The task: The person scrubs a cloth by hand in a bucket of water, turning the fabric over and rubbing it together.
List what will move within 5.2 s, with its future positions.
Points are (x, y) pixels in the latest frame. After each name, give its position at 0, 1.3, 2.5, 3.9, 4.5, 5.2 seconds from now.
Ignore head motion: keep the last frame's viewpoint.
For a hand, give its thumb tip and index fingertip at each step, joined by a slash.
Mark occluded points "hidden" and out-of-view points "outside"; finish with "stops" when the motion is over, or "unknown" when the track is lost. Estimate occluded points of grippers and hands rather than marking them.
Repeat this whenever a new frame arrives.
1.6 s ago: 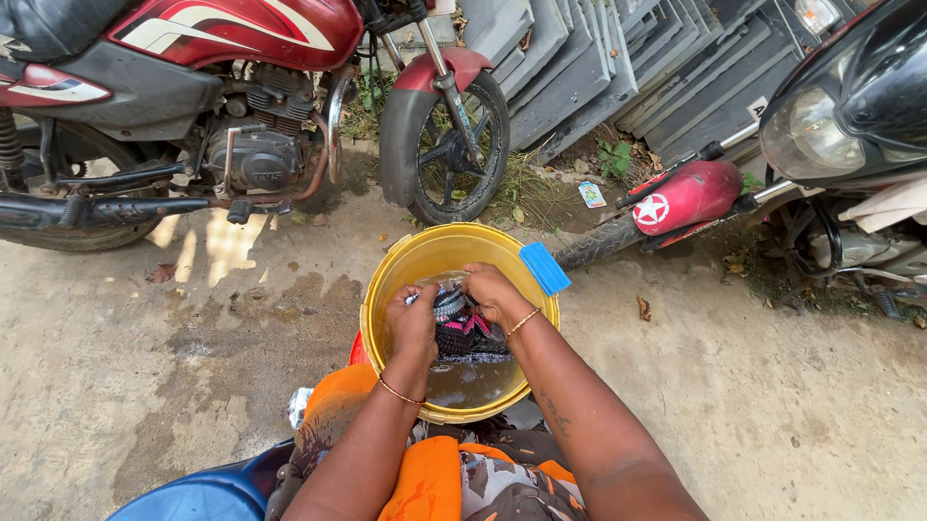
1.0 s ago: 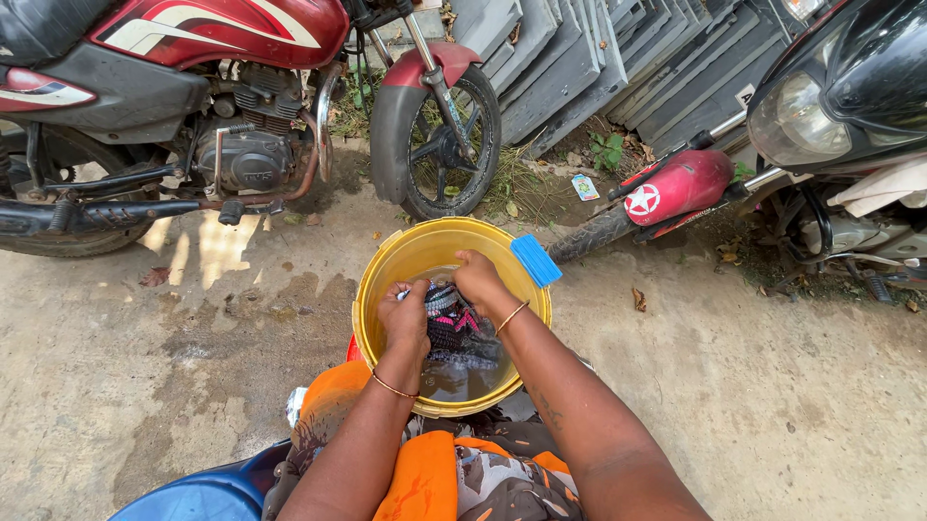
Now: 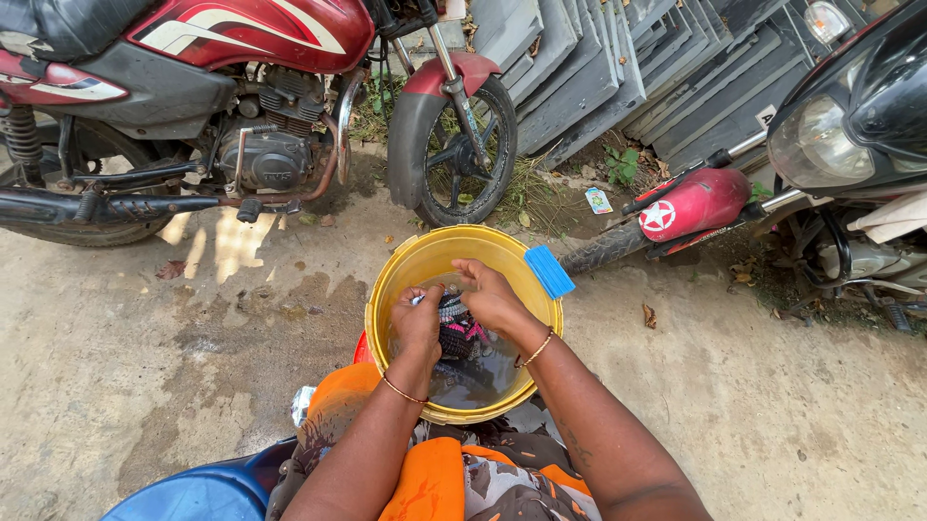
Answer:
dark striped knitted cloth: (458, 327) (489, 311) (481, 330) (451, 308) hidden hidden
left hand: (440, 284)/(431, 291) (499, 324)/(503, 307) (445, 289)/(463, 286) (406, 285)/(425, 285) (414, 292)/(418, 289) (431, 297)/(437, 297)
right hand: (463, 298)/(452, 264) (479, 302)/(485, 284) (476, 319)/(484, 283) (441, 294)/(444, 277) (439, 344)/(439, 328) (439, 351)/(429, 343)

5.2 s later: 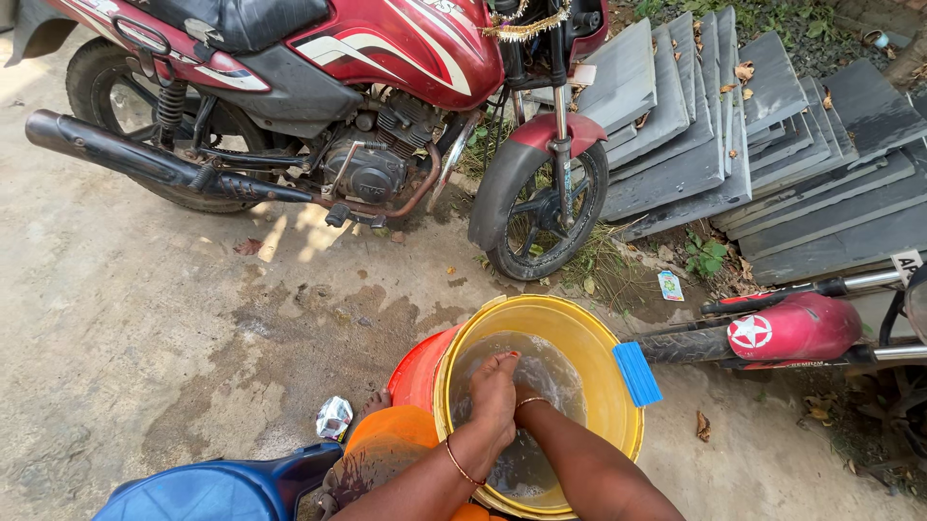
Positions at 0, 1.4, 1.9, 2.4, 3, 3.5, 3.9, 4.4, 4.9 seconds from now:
dark striped knitted cloth: hidden (548, 387) (517, 410) (524, 399) (533, 380) (556, 352) (521, 383) (521, 406) (521, 424)
left hand: (510, 356)/(515, 356) (504, 340)/(537, 362) (507, 350)/(506, 360) (514, 355)/(516, 354) (496, 337)/(513, 344) (494, 342)/(524, 347) (495, 342)/(523, 356) (502, 342)/(503, 349) (504, 349)/(507, 351)
right hand: (491, 404)/(481, 391) (570, 362)/(554, 356) (502, 378)/(496, 368) (505, 394)/(502, 372) (548, 366)/(530, 360) (609, 333)/(588, 311) (527, 364)/(515, 356) (502, 395)/(499, 389) (518, 408)/(507, 399)

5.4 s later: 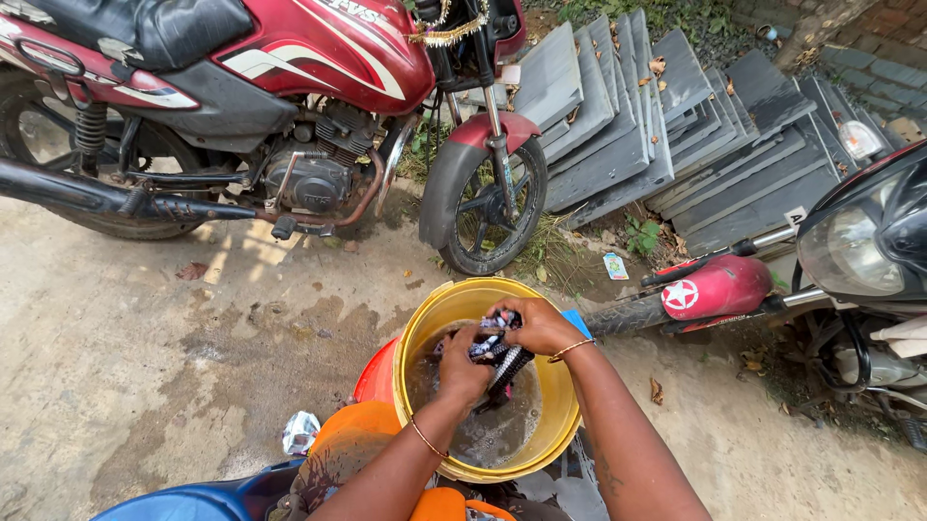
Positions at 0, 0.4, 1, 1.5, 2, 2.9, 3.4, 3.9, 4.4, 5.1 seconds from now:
dark striped knitted cloth: (498, 356) (501, 367) (496, 370) (490, 367) (493, 371) (493, 378) stops
left hand: (487, 363)/(475, 320) (491, 342)/(489, 336) (498, 351)/(499, 342) (473, 334)/(481, 334) (480, 337)/(488, 337) (498, 350)/(497, 346) (501, 352)/(498, 345) (488, 340)/(492, 347) (478, 336)/(485, 332) (496, 342)/(496, 341)
right hand: (507, 343)/(493, 316) (515, 349)/(511, 325) (512, 358)/(494, 325) (504, 339)/(502, 333) (498, 338)/(497, 338) (503, 329)/(497, 349) (500, 333)/(497, 349) (497, 338)/(495, 352) (500, 349)/(494, 341) (506, 334)/(503, 345)

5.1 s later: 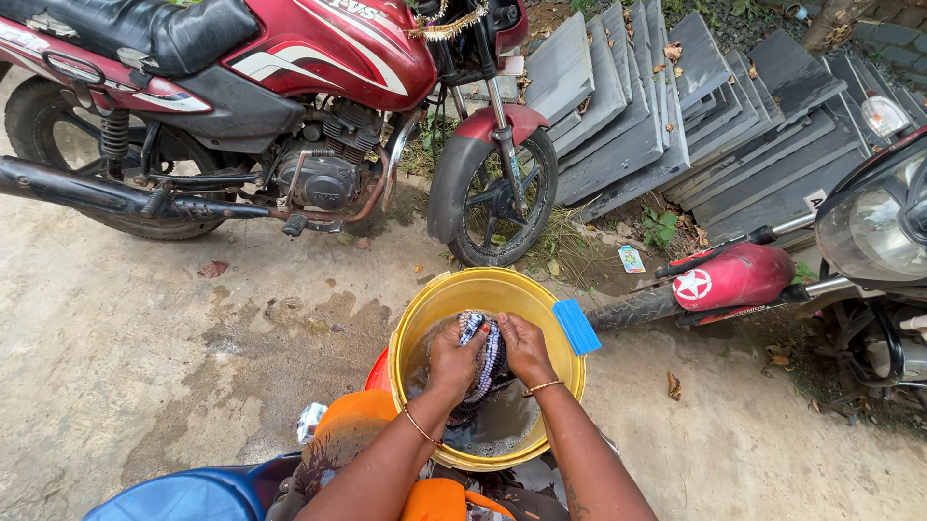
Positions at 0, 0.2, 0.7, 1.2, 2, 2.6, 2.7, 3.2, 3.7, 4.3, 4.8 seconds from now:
left hand: (485, 327)/(486, 327) (474, 319)/(478, 322) (496, 342)/(489, 327) (476, 320)/(477, 321) (463, 315)/(466, 317) (487, 334)/(485, 326) (482, 326)/(480, 322) (474, 330)/(473, 321) (490, 356)/(496, 348) outside (392, 427)/(420, 368)
right hand: (498, 320)/(496, 332) (493, 332)/(491, 339) (495, 329)/(495, 336) (487, 351)/(484, 346) (483, 357)/(480, 336) (505, 315)/(502, 336) (500, 320)/(490, 329) (485, 355)/(479, 320) (490, 349)/(495, 314) (480, 352)/(491, 318) (477, 357)/(489, 322)

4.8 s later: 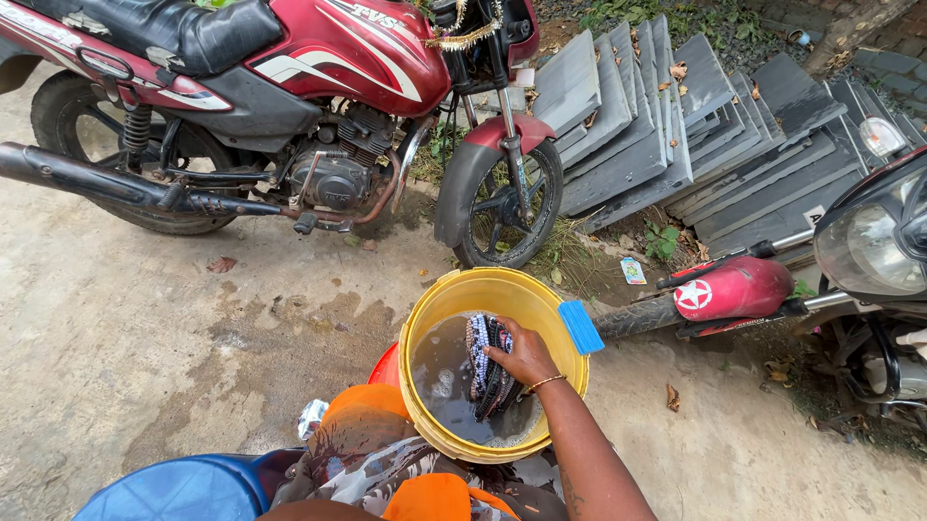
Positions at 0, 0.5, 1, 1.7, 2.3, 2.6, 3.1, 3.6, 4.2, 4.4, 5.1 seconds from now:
dark striped knitted cloth: (491, 365) (509, 400) (500, 355) (489, 365) (495, 359) (481, 372) (482, 372) (481, 370) (482, 373) (489, 373) (478, 384)
left hand: (415, 401)/(440, 349) (526, 346)/(536, 328) (498, 333)/(498, 324) (495, 347)/(486, 337) (486, 330)/(475, 330) (487, 333)/(480, 334) (491, 338)/(477, 340) (489, 345)/(486, 338) (494, 337)/(488, 348) (480, 376)/(475, 362) (488, 346)/(492, 333)
right hand: (486, 351)/(499, 318) (491, 346)/(502, 313) (501, 335)/(511, 315) (498, 329)/(501, 325) (509, 318)/(521, 304) (492, 328)/(494, 323) (503, 321)/(503, 321) (501, 332)/(496, 323) (503, 320)/(505, 325) (515, 312)/(518, 316) (489, 347)/(484, 333)

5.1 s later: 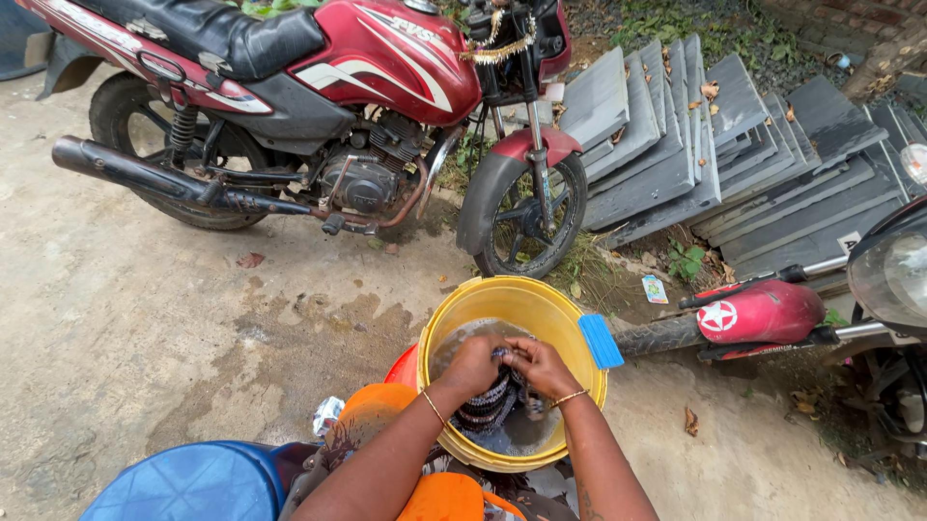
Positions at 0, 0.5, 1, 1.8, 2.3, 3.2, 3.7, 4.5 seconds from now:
dark striped knitted cloth: (492, 395) (507, 386) (504, 390) (502, 393) (503, 384) stops
left hand: (504, 357)/(509, 344) (506, 376)/(498, 360) (513, 356)/(489, 359) (507, 344)/(496, 348) (495, 353)/(492, 334) (493, 335)/(500, 323) (500, 334)/(508, 338) (509, 351)/(503, 351)
right hand: (505, 359)/(500, 344) (535, 326)/(532, 331) (513, 347)/(509, 344) (504, 366)/(508, 356) (509, 356)/(510, 353) (512, 350)/(510, 346) (513, 352)/(510, 347) (509, 363)/(510, 342)

